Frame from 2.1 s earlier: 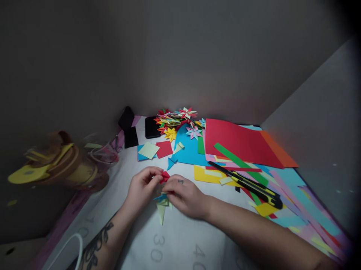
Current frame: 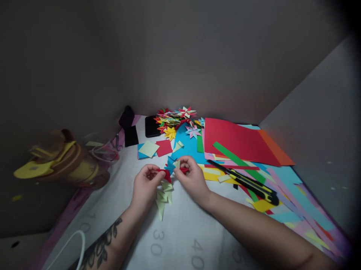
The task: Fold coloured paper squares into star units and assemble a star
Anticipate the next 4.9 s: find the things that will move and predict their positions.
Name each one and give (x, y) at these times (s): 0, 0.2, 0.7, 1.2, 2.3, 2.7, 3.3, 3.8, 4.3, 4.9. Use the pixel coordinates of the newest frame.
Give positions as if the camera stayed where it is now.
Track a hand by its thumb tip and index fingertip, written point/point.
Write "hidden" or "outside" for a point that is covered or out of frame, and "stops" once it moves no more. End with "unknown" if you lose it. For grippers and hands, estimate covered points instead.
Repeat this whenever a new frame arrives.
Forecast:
left hand: (165, 172)/(160, 170) (165, 172)/(159, 171) (166, 171)/(159, 171) (163, 171)/(161, 169) (161, 169)/(159, 169) (164, 171)/(160, 169) (166, 173)/(161, 169) (166, 174)/(164, 169) (164, 174)/(165, 174) (162, 176)/(165, 178)
right hand: (177, 168)/(178, 162) (176, 169)/(178, 162) (173, 173)/(173, 165) (172, 174)/(173, 166) (171, 174)/(171, 166) (172, 173)/(173, 166) (172, 172)/(174, 167) (173, 174)/(173, 166) (174, 170)/(175, 164) (174, 171)/(175, 164)

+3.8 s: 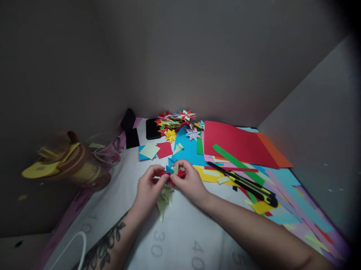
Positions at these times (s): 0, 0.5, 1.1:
left hand: (167, 175)/(165, 170) (165, 176)/(166, 175) (163, 177)/(166, 179)

